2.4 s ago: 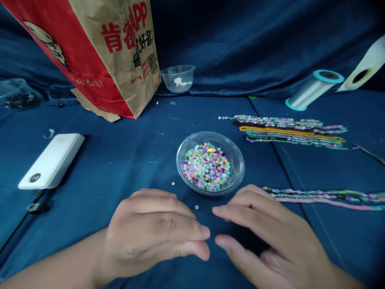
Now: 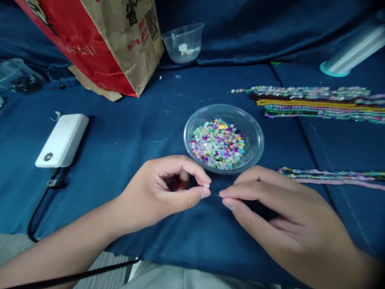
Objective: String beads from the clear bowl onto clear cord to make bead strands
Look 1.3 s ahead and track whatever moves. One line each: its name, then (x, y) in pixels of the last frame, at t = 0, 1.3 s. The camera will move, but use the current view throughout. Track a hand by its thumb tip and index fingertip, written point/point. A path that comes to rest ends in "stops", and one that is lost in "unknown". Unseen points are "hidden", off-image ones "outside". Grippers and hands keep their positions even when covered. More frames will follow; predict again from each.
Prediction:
pale pink bead: (206, 185) (215, 198)
left hand: (209, 191)/(205, 188) (214, 203)/(220, 197)

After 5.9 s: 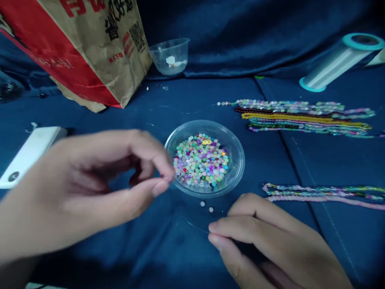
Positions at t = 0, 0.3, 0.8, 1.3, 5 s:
clear beading cord: (203, 230) (202, 233) (197, 226) (199, 226) (193, 249)
pale pink bead: (170, 179) (180, 204) (186, 203) (187, 206) (206, 204)
left hand: (167, 179)/(169, 172) (174, 214)/(175, 209) (179, 215)/(183, 213) (179, 217)/(186, 213) unknown
right hand: (221, 232)/(208, 236) (223, 236)/(209, 242) (217, 227)/(203, 233) (215, 225)/(204, 231) (217, 250)/(202, 260)

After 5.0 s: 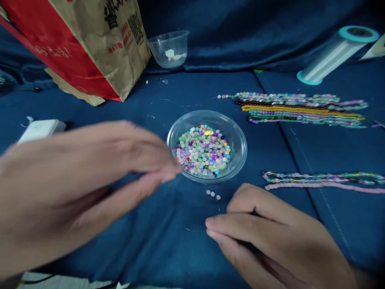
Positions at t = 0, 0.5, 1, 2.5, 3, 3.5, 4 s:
clear beading cord: (200, 230) (202, 225) (207, 216) (204, 220) (203, 219) (198, 214) (196, 216)
pale pink bead: hidden hidden (163, 198) (182, 208) (181, 209) hidden hidden
right hand: (223, 229)/(208, 239) (228, 220)/(210, 230) (231, 217)/(221, 226) (226, 219)/(210, 221) (223, 216)/(208, 217) (214, 213)/(204, 216) (214, 225)/(199, 219)

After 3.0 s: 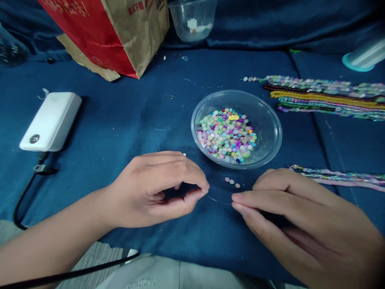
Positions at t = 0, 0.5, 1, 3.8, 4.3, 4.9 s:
clear beading cord: (225, 203) (219, 198) (215, 200) hidden hidden hidden
right hand: (247, 202)/(231, 202) (237, 198)/(225, 201) (235, 210)/(218, 202) unknown

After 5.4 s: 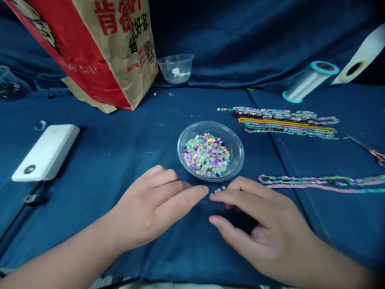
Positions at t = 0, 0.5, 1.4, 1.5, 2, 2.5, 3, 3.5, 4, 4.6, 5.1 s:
clear beading cord: hidden (212, 207) (206, 208) (209, 208) (220, 201) (218, 200) (227, 196) (221, 203) (215, 209) (216, 205) (211, 207)
pale pink bead: hidden hidden hidden hidden hidden hidden (195, 164) (199, 190) (200, 190) (202, 195) (208, 204)
left hand: (191, 201)/(207, 189) (192, 216)/(211, 211) (188, 204)/(206, 197) (181, 205)/(203, 197) (194, 147)/(194, 147) (196, 147)/(197, 147) (205, 158)/(204, 158) (200, 195)/(194, 192) (203, 198)/(200, 193) (203, 203)/(200, 195) (207, 213)/(211, 207)
right hand: (218, 211)/(210, 203) (218, 209)/(217, 226) (220, 206)/(217, 222) (224, 206)/(217, 218) (233, 197)/(220, 202) (233, 198)/(219, 204) (241, 193)/(230, 197) (234, 199)/(225, 200) (231, 211)/(222, 210) (233, 205)/(221, 207) (223, 207)/(214, 212)

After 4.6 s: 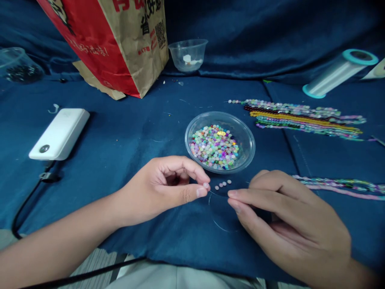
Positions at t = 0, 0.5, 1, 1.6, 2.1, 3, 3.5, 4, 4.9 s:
clear beading cord: (222, 196) (216, 198) (207, 194) (186, 215) (212, 205) (212, 196) (212, 194) (215, 191) (207, 201)
pale pink bead: (206, 186) (212, 196) (196, 190) (202, 193) stops
left hand: (208, 193)/(206, 185) (211, 203)/(216, 197) (199, 197)/(200, 195) (138, 218)/(150, 218) (207, 205)/(212, 204) unknown
right hand: (239, 197)/(227, 198) (229, 199)/(219, 202) (222, 195)/(212, 198) (221, 199)/(213, 202) (226, 207)/(220, 218) (226, 201)/(215, 205) (229, 197)/(217, 202) (224, 194)/(218, 195) (220, 199)/(212, 206)

